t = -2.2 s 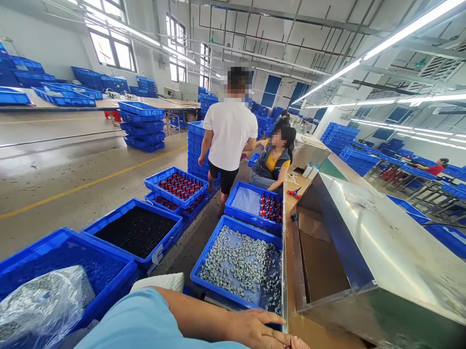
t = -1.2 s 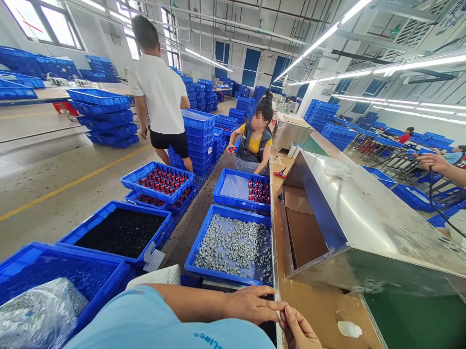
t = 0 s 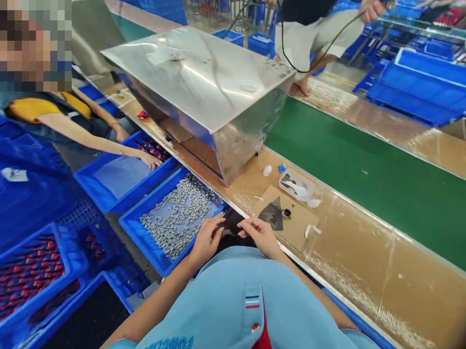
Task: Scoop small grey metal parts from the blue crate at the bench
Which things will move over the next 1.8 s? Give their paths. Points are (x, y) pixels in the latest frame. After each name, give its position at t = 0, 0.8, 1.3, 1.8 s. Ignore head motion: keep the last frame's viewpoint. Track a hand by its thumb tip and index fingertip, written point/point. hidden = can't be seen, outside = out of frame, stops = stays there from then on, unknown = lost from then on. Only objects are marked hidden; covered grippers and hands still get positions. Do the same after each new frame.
left hand: (219, 230)/(224, 222) (257, 213)/(257, 215) (259, 208)/(262, 205) (260, 214)/(262, 210)
right hand: (241, 223)/(237, 227) (296, 245)/(292, 249) (296, 236)/(295, 240) (295, 223)/(296, 225)

